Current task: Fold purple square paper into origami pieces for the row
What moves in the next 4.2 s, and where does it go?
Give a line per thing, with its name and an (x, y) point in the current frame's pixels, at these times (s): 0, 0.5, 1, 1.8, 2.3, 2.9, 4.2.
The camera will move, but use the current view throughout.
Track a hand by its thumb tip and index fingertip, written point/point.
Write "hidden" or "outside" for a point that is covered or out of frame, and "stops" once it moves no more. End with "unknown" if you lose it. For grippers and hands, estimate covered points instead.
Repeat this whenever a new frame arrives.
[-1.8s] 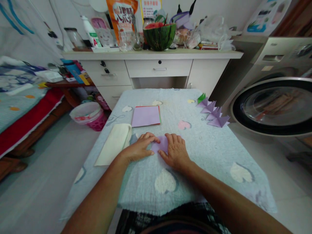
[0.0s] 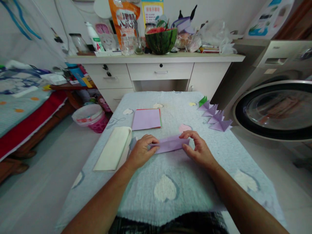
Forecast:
creased purple origami paper: (169, 144) (172, 144) (174, 141) (182, 142) (178, 141) (174, 139) (173, 137)
left hand: (156, 147)/(158, 145) (159, 149)/(158, 149) (155, 145)/(161, 141) (163, 149)/(168, 145) (161, 151)/(169, 143) (167, 157)/(169, 148) (160, 147)/(166, 144)
right hand: (186, 145)/(184, 140) (183, 146)/(183, 140) (185, 143)/(183, 139) (195, 138)/(190, 133) (197, 141)/(191, 138) (192, 149)/(186, 147) (184, 154)/(173, 145)

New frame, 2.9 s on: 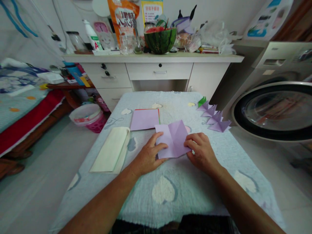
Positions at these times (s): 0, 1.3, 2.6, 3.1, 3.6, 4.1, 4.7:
left hand: (166, 158)/(168, 149) (158, 147)/(164, 145) (160, 151)/(162, 153) (156, 150)/(159, 151) (158, 149)/(158, 150) (156, 149)/(157, 150) (153, 148)/(155, 150)
right hand: (191, 149)/(185, 147) (183, 155)/(172, 145) (179, 163)/(175, 164) (181, 159)/(181, 161) (181, 151)/(183, 154) (180, 149)/(183, 151) (181, 150)/(183, 151)

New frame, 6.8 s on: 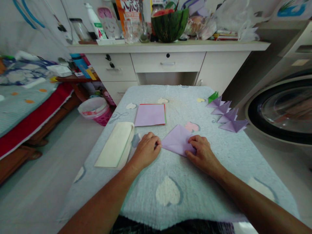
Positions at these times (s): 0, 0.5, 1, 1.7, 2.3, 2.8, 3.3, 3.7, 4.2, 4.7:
left hand: (159, 145)/(160, 147) (175, 161)/(181, 159) (175, 164)/(182, 157) (175, 164)/(182, 157) (173, 164)/(182, 157) (173, 163)/(182, 157) (180, 171)/(184, 155) stops
right hand: (187, 150)/(187, 149) (187, 151)/(187, 150) (191, 149)/(193, 153) (194, 149)/(194, 152) (205, 143)/(201, 139) (192, 148)/(196, 151) (193, 149)/(196, 148) (193, 148)/(196, 146) stops

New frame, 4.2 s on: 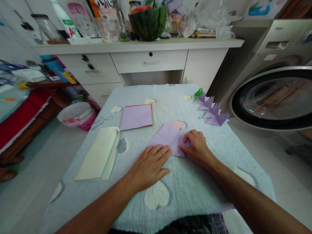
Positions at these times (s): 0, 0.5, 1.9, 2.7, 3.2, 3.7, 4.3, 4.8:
left hand: (168, 170)/(172, 153) (169, 170)/(173, 152) (151, 151)/(152, 145) (148, 146)/(148, 147) (143, 145)/(145, 146) (148, 147)/(147, 144) (151, 146)/(148, 146) (146, 149)/(149, 145)
right hand: (181, 145)/(184, 143) (181, 144)/(184, 142) (165, 171)/(162, 152) (159, 171)/(158, 150) (157, 170)/(156, 149) (156, 170)/(155, 148) (157, 170)/(155, 148) (161, 161)/(158, 147)

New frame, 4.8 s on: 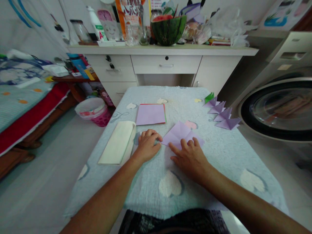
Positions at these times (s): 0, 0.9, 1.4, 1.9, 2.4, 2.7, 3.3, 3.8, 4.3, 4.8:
left hand: (158, 144)/(161, 141) (159, 144)/(161, 143) (159, 143)/(160, 143) (159, 142)/(160, 143) (158, 142)/(159, 142) (155, 141)/(159, 141) (166, 144)/(160, 140) (163, 142)/(159, 141) (158, 140)/(159, 139) (169, 151)/(170, 150)
right hand: (173, 157)/(170, 144) (174, 145)/(174, 142) stops

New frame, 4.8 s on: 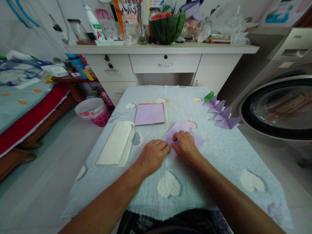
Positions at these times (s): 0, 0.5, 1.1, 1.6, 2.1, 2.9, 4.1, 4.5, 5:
right hand: (174, 144)/(174, 141) (177, 143)/(176, 142) (178, 144)/(177, 142) (177, 142)/(177, 142) (177, 142)/(177, 143) (177, 142)/(176, 140) (171, 163)/(171, 147) (171, 164)/(171, 148) (170, 166)/(171, 148)

